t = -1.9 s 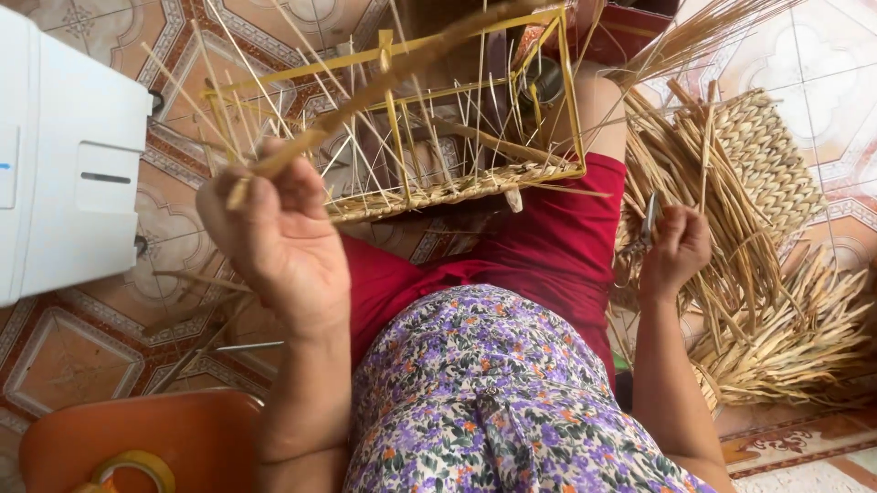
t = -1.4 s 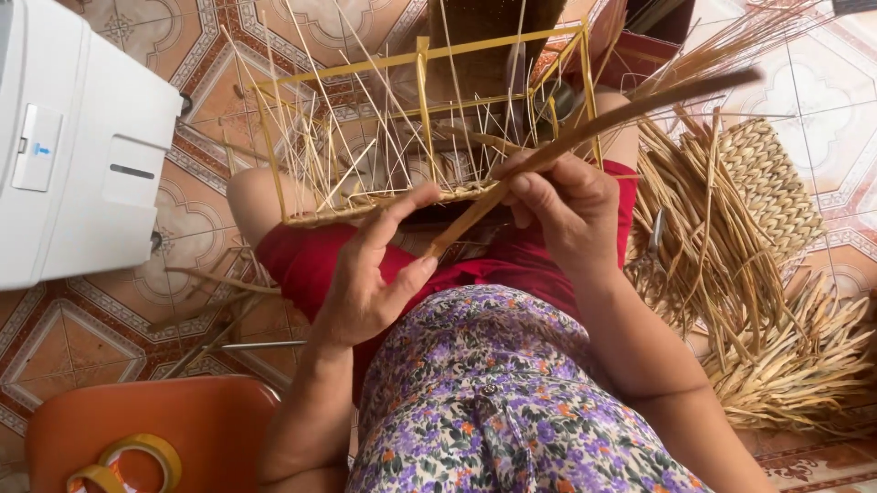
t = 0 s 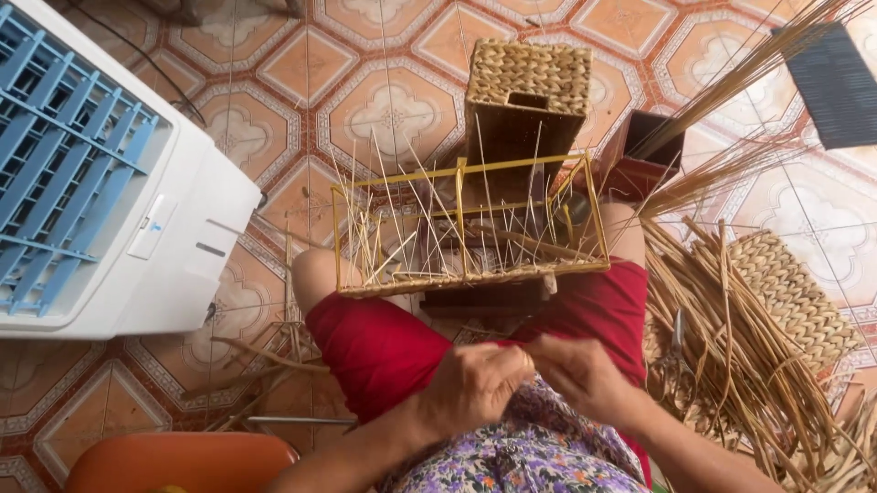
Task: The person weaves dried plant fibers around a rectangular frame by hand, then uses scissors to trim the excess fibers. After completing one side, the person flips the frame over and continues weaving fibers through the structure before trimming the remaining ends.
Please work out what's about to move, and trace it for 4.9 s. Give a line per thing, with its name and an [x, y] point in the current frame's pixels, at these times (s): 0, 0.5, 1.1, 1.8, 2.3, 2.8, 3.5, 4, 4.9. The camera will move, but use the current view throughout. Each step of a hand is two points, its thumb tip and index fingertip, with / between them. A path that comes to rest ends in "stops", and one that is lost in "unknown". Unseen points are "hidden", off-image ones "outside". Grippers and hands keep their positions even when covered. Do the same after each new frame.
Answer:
yellow rectangular basket frame with woven side: [469, 230] [469, 230] [475, 234] [458, 240] [456, 239] [463, 237] [469, 233] [453, 238] [459, 241]
long dried fiber strand: [532, 362] [547, 406] [815, 376] [627, 301] [635, 297] [626, 287] [545, 274] [565, 212] [563, 226]
left hand: [537, 373]/[522, 374] [470, 394]/[478, 404] [538, 305]/[542, 285] [536, 289]/[536, 280] [542, 288]/[536, 281] [544, 290]/[541, 279] [541, 278]/[535, 277] [540, 274]/[527, 283] [550, 281]/[546, 266]
right hand: [536, 375]/[534, 369] [623, 421]/[605, 404] [722, 369]/[710, 370] [561, 298]/[568, 288] [563, 288]/[571, 280] [544, 290]/[549, 283] [547, 285]/[534, 277] [610, 262]/[596, 253] [568, 198]/[563, 206]

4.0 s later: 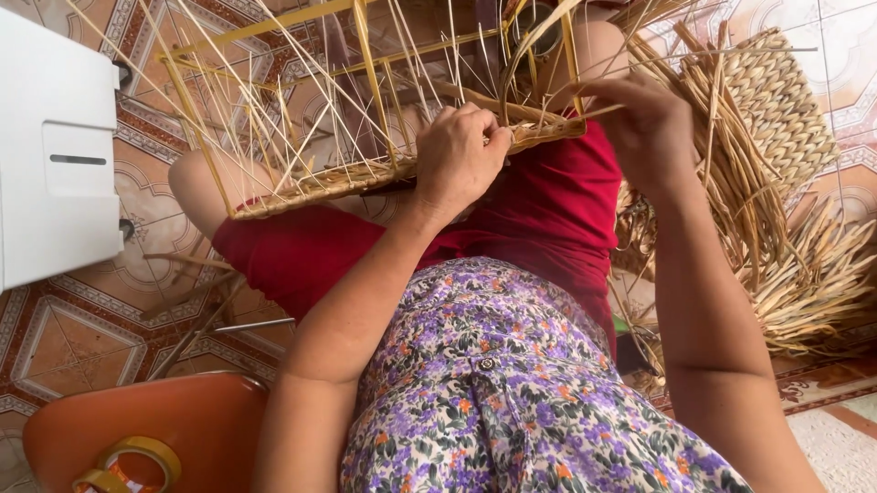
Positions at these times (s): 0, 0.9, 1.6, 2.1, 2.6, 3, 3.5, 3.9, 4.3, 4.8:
long dried fiber strand: [537, 34] [535, 57] [528, 65] [522, 64] [512, 70] [511, 74] [514, 64] [519, 71] [521, 72] [530, 70]
left hand: [507, 132]/[491, 146] [520, 142]/[513, 121] [525, 149]/[509, 131] [515, 150]/[502, 119] [512, 145]/[506, 139] [513, 143]/[502, 139] [511, 139]/[503, 138] [506, 135]/[497, 143] [508, 138]/[500, 139] [510, 137]/[502, 134]
right hand: [599, 104]/[579, 94] [540, 8]/[533, 23] [541, 114]/[539, 109] [528, 113]/[523, 98] [531, 126]/[532, 116] [533, 130]/[547, 127] [597, 92]/[583, 98] [528, 153]/[530, 146] [528, 150]/[535, 152] [524, 153]/[526, 151]

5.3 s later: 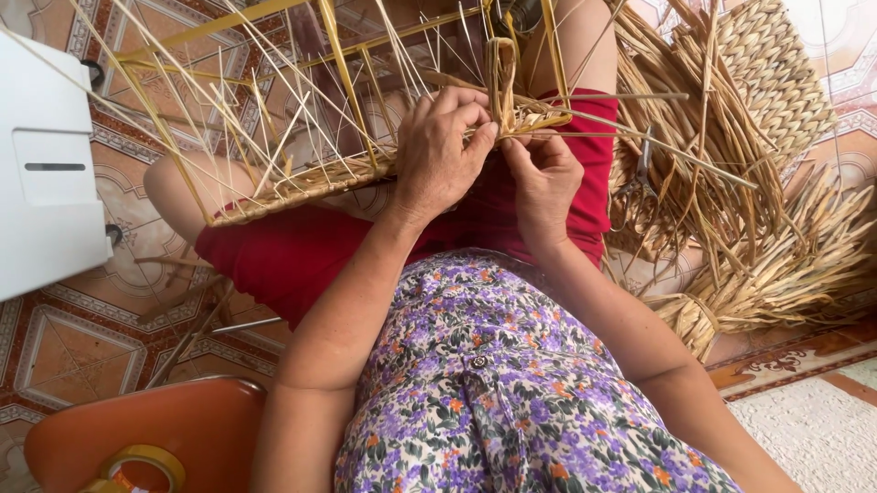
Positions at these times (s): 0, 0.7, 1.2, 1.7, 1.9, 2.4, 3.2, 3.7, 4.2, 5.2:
long dried fiber strand: [503, 68] [522, 214] [557, 206] [557, 204] [553, 122] [533, 48] [526, 40] [524, 71] [513, 79] [504, 114]
left hand: [494, 130]/[485, 134] [499, 134]/[488, 136] [512, 138]/[510, 129] [509, 140]/[496, 127] [516, 146]/[504, 124] [501, 121]/[493, 116] [515, 146]/[500, 131] [515, 146]/[494, 113] [513, 145]/[497, 126] [512, 135]/[494, 126]
right hand: [511, 142]/[517, 138] [564, 233]/[551, 229] [553, 212]/[540, 228] [529, 173]/[508, 186] [554, 108]/[520, 107] [559, 81]/[547, 75] [525, 4]/[523, 6] [532, 108]/[528, 95] [521, 117]/[533, 107] [535, 159]/[530, 162]

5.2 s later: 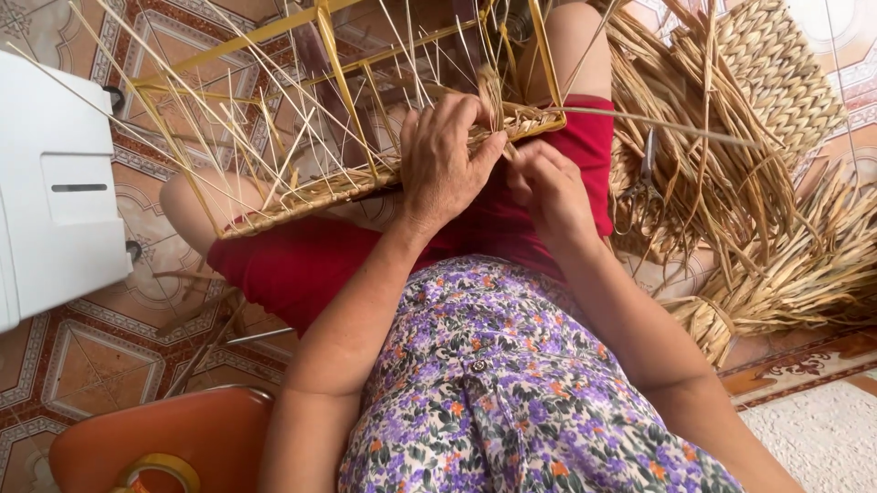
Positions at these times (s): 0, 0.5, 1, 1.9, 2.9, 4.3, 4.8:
long dried fiber strand: [496, 116] [525, 202] [575, 176] [494, 46] [539, 82] [517, 88] [566, 181]
left hand: [504, 136]/[486, 129] [505, 134]/[484, 141] [498, 129]/[497, 130] [506, 119]/[491, 129] [526, 144]/[513, 125] [508, 128]/[499, 133] [509, 132]/[501, 132]
right hand: [529, 159]/[525, 163] [525, 171]/[514, 167] [584, 178]/[569, 208] [542, 133]/[540, 133] [542, 86]/[536, 75] [533, 151]/[524, 162] [624, 201]/[620, 197]

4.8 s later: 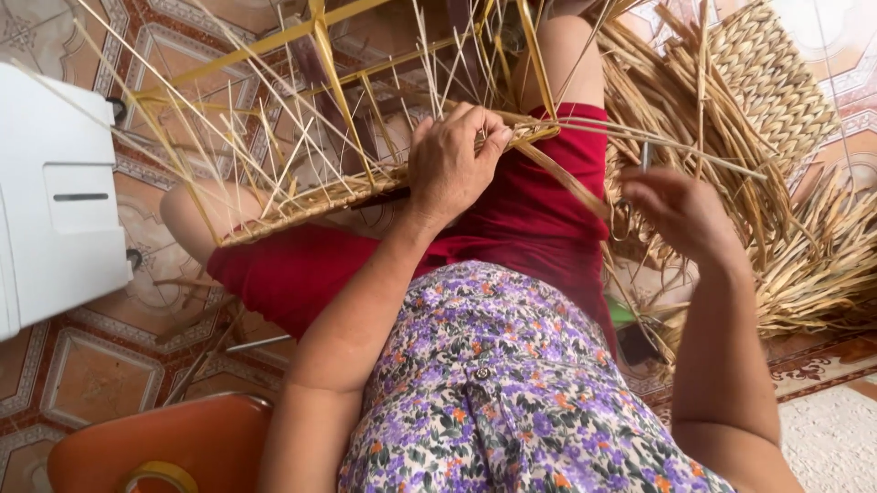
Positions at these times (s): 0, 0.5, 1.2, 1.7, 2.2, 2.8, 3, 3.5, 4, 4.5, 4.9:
long dried fiber strand: [565, 181] [554, 197] [527, 77] [525, 102] [536, 90] [527, 94] [523, 103] [517, 90] [557, 186] [569, 163] [518, 93]
left hand: [508, 132]/[500, 133] [515, 147]/[512, 136] [520, 128]/[503, 102] [525, 159]/[494, 113] [520, 142]/[495, 105] [517, 133]/[493, 102] [514, 137]/[495, 119] [511, 126]/[497, 131] [514, 127]/[495, 132] [513, 127]/[506, 125] [524, 131]/[510, 126]
right hand: [623, 201]/[619, 197] [544, 184]/[537, 212] [511, 76]/[510, 56] [523, 91]/[525, 74] [537, 97]/[530, 83] [521, 104]/[521, 84] [519, 105]/[514, 87] [518, 144]/[515, 146] [601, 219]/[599, 228] [578, 155]/[567, 178] [555, 146]/[541, 138]

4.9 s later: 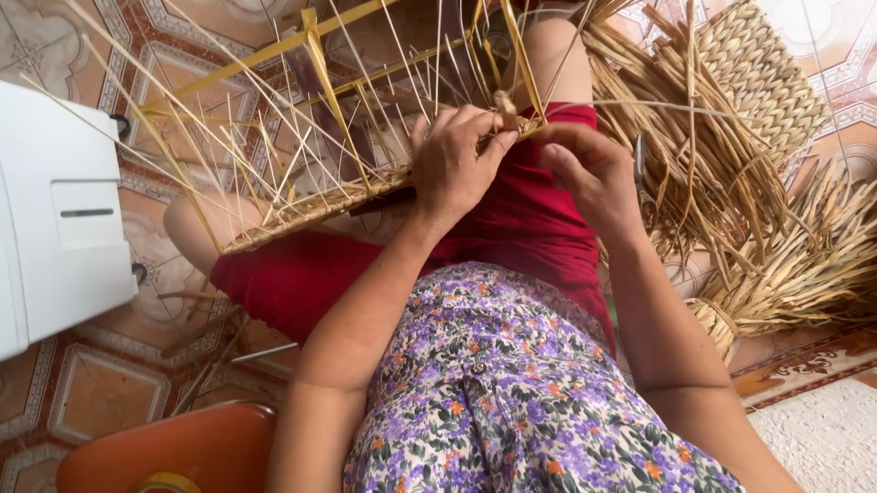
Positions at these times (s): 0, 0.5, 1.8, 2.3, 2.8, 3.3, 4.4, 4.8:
long dried fiber strand: [506, 105] [524, 55] [526, 110] [523, 113] [566, 183] [554, 167] [544, 104] [550, 112]
left hand: [513, 141]/[500, 137] [517, 126]/[506, 131] [532, 148]/[515, 128] [519, 133]/[509, 141] [519, 133]/[502, 139] [530, 147]/[527, 124] [541, 149]/[516, 124] [552, 148]/[518, 129]
right hand: [543, 154]/[529, 147] [526, 107]/[513, 100] [535, 127]/[546, 115] [552, 142]/[547, 146] [591, 196]/[592, 200] [567, 177]/[560, 187] [551, 69]/[554, 64] [550, 112]/[548, 94]

